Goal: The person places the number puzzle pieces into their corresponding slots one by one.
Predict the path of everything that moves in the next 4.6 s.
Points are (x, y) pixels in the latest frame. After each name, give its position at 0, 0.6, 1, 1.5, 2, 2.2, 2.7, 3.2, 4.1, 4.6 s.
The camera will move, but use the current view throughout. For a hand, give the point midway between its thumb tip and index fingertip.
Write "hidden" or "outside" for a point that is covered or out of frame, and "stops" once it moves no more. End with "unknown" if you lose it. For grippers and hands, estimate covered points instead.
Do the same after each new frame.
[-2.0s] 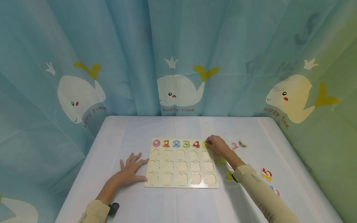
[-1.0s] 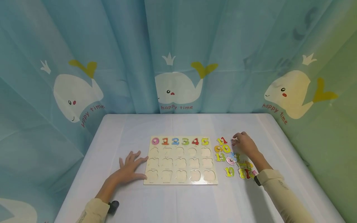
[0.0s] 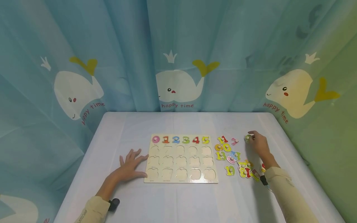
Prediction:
green number 6 piece: (247, 138) (247, 141) (237, 139) (215, 140) (188, 147) (176, 149) (155, 151) stops
right hand: (250, 137) (246, 143) (240, 140) (215, 140) (188, 147) (176, 149) (155, 152) (153, 151) stops

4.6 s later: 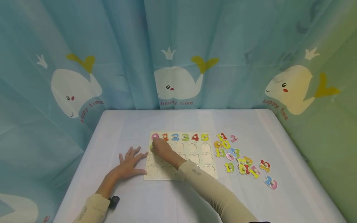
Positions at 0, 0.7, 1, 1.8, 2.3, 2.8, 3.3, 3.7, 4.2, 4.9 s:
pink number 7 piece: (234, 138) (234, 138) (234, 138) (234, 140) (232, 138) (210, 137) (188, 143) (183, 146) (174, 147) (166, 148)
right hand: (152, 147) (173, 141) (211, 134) (236, 140) (235, 139) (209, 138) (190, 144) (184, 146) (175, 148) (166, 147)

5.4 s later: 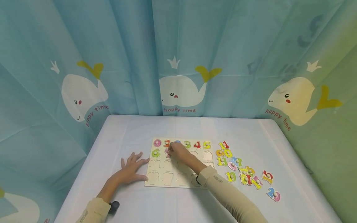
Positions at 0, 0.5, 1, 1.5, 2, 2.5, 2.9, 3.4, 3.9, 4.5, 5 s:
yellow number 8 piece: (228, 153) (228, 153) (228, 153) (227, 153) (227, 152) (205, 152) (189, 156) (182, 154) stops
right hand: (168, 152) (169, 153) (176, 154) (221, 149) (228, 152) (206, 152) (189, 156) (181, 154) (180, 154) (180, 155) (182, 152)

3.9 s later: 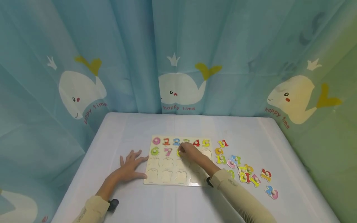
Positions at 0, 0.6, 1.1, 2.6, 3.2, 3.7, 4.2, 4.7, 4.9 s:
right hand: (179, 153) (179, 153) (181, 150) (235, 158) (248, 158) (253, 163) stops

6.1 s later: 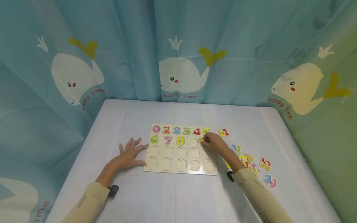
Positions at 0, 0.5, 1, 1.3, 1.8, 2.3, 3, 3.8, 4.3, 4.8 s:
orange number 9 piece: (201, 141) (192, 140) stops
blue and pink number 10 piece: (231, 153) (231, 153) (231, 153) (231, 153) (229, 148) (210, 144) (206, 142) stops
right hand: (203, 143) (193, 142) (198, 141) (226, 146) (230, 151) (212, 145) (206, 143) (222, 135) (225, 132) (224, 133)

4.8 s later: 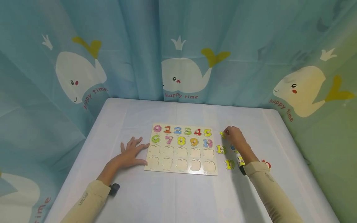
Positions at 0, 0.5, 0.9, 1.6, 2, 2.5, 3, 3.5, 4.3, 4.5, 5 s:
yellow and red number 11 piece: (224, 133) (223, 133) (213, 134) (196, 140) (186, 145) (168, 152) (158, 151) (155, 150) stops
right hand: (225, 134) (225, 134) (214, 135) (196, 143) (187, 147) (170, 153) (158, 152) (155, 150) (161, 151) (166, 149) (195, 147)

